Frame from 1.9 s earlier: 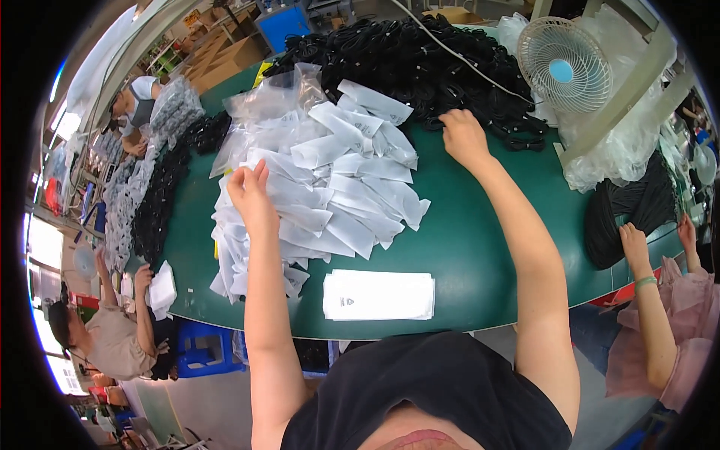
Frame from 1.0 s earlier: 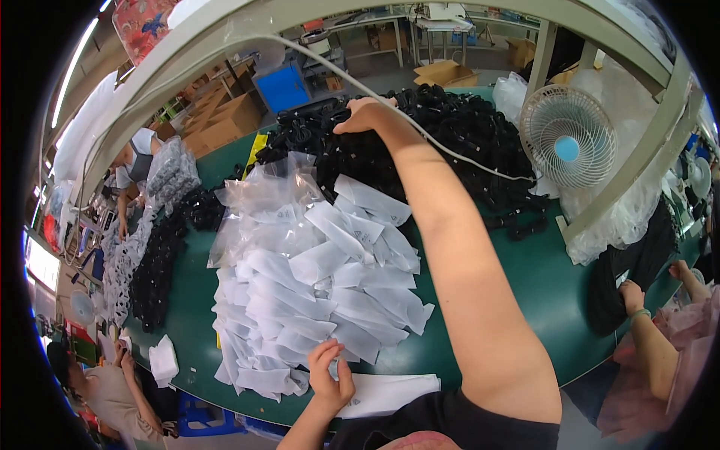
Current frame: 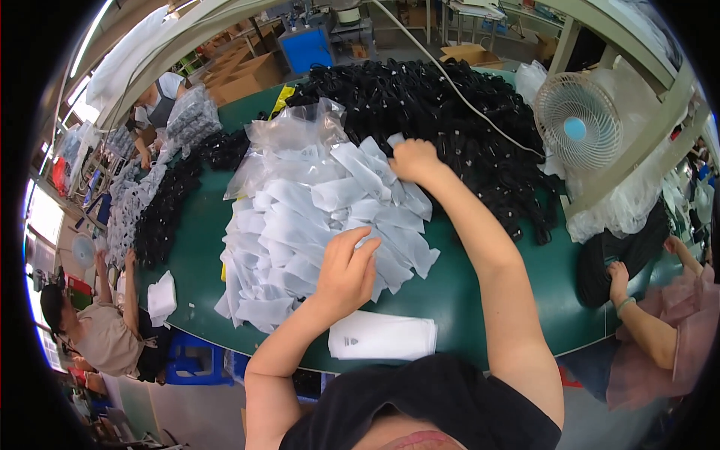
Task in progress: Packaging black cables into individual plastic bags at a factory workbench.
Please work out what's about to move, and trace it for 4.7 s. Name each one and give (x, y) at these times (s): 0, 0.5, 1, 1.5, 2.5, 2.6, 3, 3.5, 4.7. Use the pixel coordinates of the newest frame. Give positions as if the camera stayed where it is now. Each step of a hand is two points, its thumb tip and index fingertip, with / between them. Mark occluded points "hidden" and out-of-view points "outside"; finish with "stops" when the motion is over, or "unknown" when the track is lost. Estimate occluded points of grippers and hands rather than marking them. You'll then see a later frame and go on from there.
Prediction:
pile of coiled black cables: (439, 124) (454, 121) (478, 161) (482, 235) stops
coiled black cable: hidden hidden hidden hidden (455, 322) (456, 323) (443, 336) (426, 332) hidden
left hand: (369, 264)/(376, 245) (356, 267)/(362, 249) (365, 293)/(373, 280) (383, 326)/(391, 316) (407, 334)/(407, 330) (408, 333)/(408, 329) (403, 333)/(401, 330) (409, 333)/(406, 331) (393, 325)/(398, 318)
right hand: (396, 159)/(405, 156) (364, 104)/(376, 94) (438, 161)/(447, 150) (466, 234)/(469, 221) (462, 333)/(458, 317) (462, 332)/(459, 318) (452, 341)/(450, 328) (437, 337)/(433, 329) (508, 279)/(500, 262)

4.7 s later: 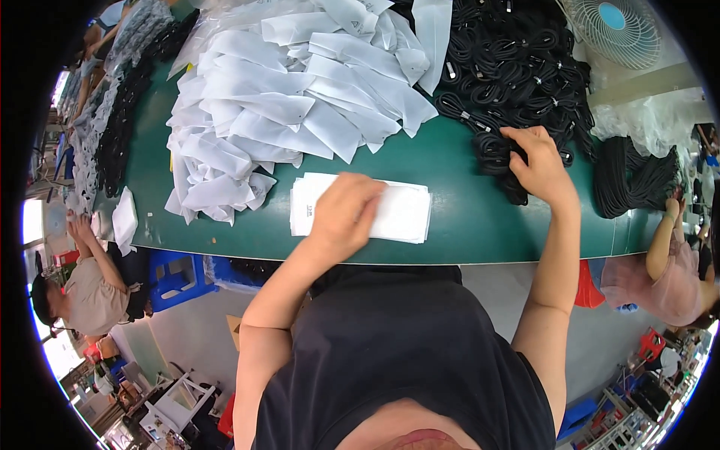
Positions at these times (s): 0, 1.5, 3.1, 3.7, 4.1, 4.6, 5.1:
coiled black cable: (503, 163) (434, 213) (423, 220) hidden hidden hidden hidden
white plastic bag: (366, 209) (360, 208) (386, 207) (210, 130) stops
coiled black cable: hidden (497, 190) (497, 190) (497, 190) (476, 176) (449, 204) (430, 219)
white plastic bag: hidden hidden (334, 207) (334, 207) (334, 207) (361, 205) (367, 210)
left hand: (369, 196)/(376, 185) (384, 203)/(383, 199) (399, 207)/(397, 202) (165, 132)/(170, 130) (364, 193)/(366, 179) (382, 207)/(382, 203) (384, 211)/(384, 207)
right hand: (517, 152)/(508, 130) (449, 239)/(427, 225) (405, 224)/(411, 205) (509, 173)/(516, 154) (494, 183)/(495, 162) (464, 223)/(465, 206) (450, 243)/(438, 228)

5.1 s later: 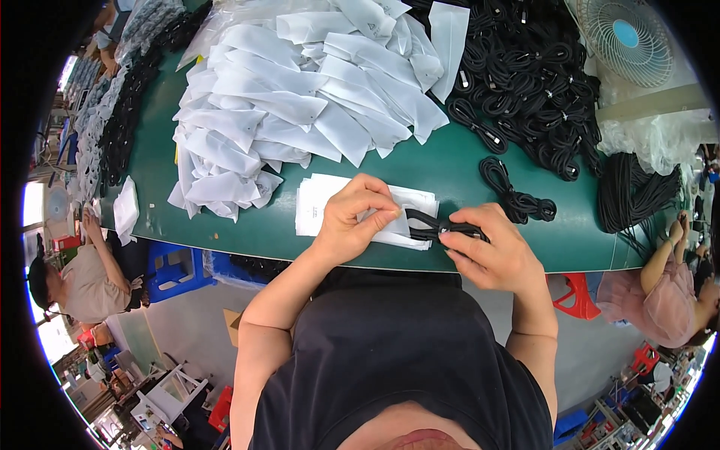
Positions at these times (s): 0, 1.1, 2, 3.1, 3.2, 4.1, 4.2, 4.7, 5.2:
white plastic bag: (377, 214) (260, 62) (267, 54) stops
coiled black cable: (524, 207) (522, 205) (456, 218) (453, 210) (448, 213) (416, 178) (421, 169) (398, 150) hidden
white plastic bag: hidden (362, 211) (373, 208) (375, 208) (376, 209) (396, 184) (398, 176) (384, 153) (340, 93)
left hand: (394, 216)/(394, 212) (215, 58)/(216, 55) (397, 206)/(397, 202) (397, 202)/(397, 200) (398, 201)/(397, 200) (407, 168)/(400, 164) (390, 145)/(384, 145) (371, 127)/(369, 126) (291, 91)/(289, 82)
right hand: (458, 252)/(448, 237) (518, 197)/(532, 174) (471, 232)/(464, 217) (467, 225)/(449, 204) (464, 228)/(446, 208) (497, 179)/(523, 144) (519, 157)/(530, 144) (526, 193)/(526, 177) (486, 153)/(498, 132)

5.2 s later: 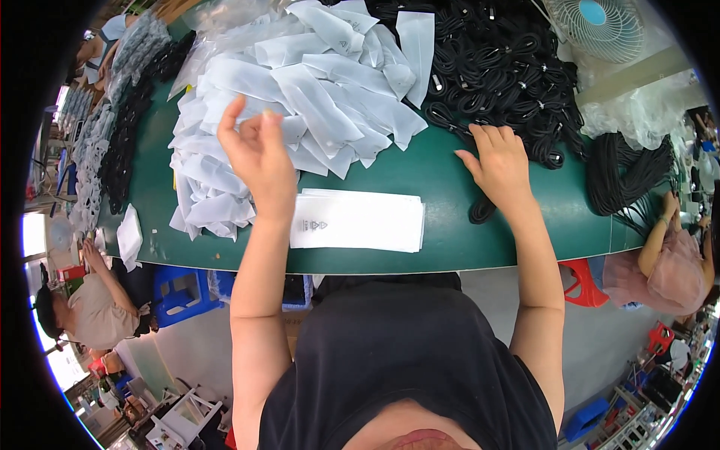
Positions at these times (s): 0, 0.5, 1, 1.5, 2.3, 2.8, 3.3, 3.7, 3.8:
coiled black cable: (459, 129) (461, 176) (431, 232) (437, 218) (409, 222) (391, 253) hidden hidden hidden
white plastic bag: (358, 220) (354, 220) (358, 220) (359, 224) (362, 217) (344, 247) (246, 166) (256, 170) (256, 170)
coiled black cable: (484, 207) (484, 207) (484, 207) (484, 207) (484, 207) (484, 207) (484, 207) (484, 195) (475, 188)
left hand: (271, 115)/(269, 106) (389, 222)/(388, 217) (384, 219)/(381, 214) (385, 216)/(381, 212) (381, 220)/(377, 216) (384, 237)/(378, 235) (215, 154)/(218, 149) (274, 171)/(257, 153) (290, 188)/(282, 175)
right hand: (467, 151)/(477, 130) (467, 193)/(474, 170) (444, 247)/(445, 232) (447, 234)/(448, 223) (422, 247)/(423, 224) (400, 255)/(399, 207) (494, 178)/(495, 153) (509, 198)/(497, 174) (499, 200)/(491, 176)

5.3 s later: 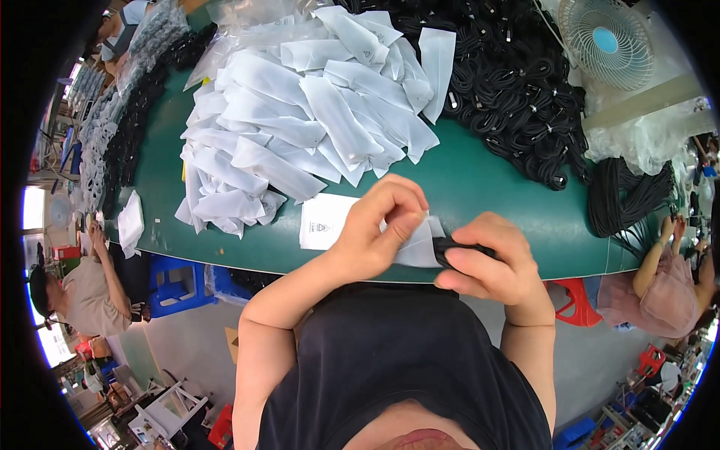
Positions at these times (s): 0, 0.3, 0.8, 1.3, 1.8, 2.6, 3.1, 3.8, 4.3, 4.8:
white plastic bag: (411, 241) (431, 215) (354, 82) stops
coiled black cable: hidden hidden (503, 100) (462, 225) (443, 238) (447, 224) (426, 245) hidden hidden hidden
white plastic bag: (332, 223) (332, 223) (332, 223) (366, 227) (369, 226) (370, 226) (373, 211) (439, 153) (360, 68) (373, 77)
coiled black cable: hidden hidden hidden hidden hidden hidden hidden hidden (499, 90) (473, 221)
left hand: (419, 224)/(417, 219) (420, 194)/(417, 191) (353, 165)/(353, 152) (397, 231)/(395, 225) (391, 227)/(392, 223) (389, 227)/(388, 224) (397, 227)/(394, 223) (433, 115)/(431, 117) (329, 54)/(323, 49) (399, 228)/(400, 224)
right hand: (433, 273)/(441, 247) (444, 194)/(467, 149) (511, 119)/(513, 101) (481, 246)/(481, 227) (467, 247)/(462, 227) (483, 211)/(460, 220) (438, 256)/(444, 231) (459, 89)/(465, 64) (499, 107)/(511, 93) (488, 244)/(498, 225)

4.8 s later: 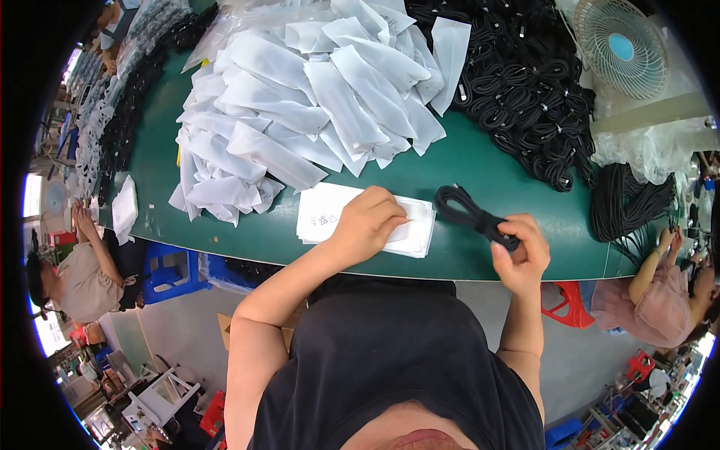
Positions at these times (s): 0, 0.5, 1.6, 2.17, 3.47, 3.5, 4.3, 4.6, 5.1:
coiled black cable: (477, 218) (441, 246) hidden hidden hidden hidden hidden hidden hidden
white plastic bag: (367, 220) (372, 220) (416, 83) (397, 42) stops
coiled black cable: hidden hidden (518, 103) (490, 165) (453, 222) (453, 222) (444, 250) hidden hidden
white plastic bag: hidden hidden (373, 227) (366, 219) (368, 220) (368, 220) (410, 229) (447, 184) (383, 67)
left hand: (400, 221)/(401, 217) (396, 215)/(395, 212) (378, 45)/(379, 46) (401, 227)/(402, 216) (394, 220)/(393, 215) (394, 220)/(393, 216) (418, 226)/(417, 222) (423, 158)/(425, 152) (374, 158)/(375, 145)
right hand: (491, 243)/(503, 224) (460, 273)/(454, 264) (518, 119)/(508, 94) (494, 182)/(501, 154) (460, 239)/(463, 224) (459, 239)/(461, 224) (429, 263)/(446, 213) (508, 106)/(501, 80) (519, 94)/(509, 73)

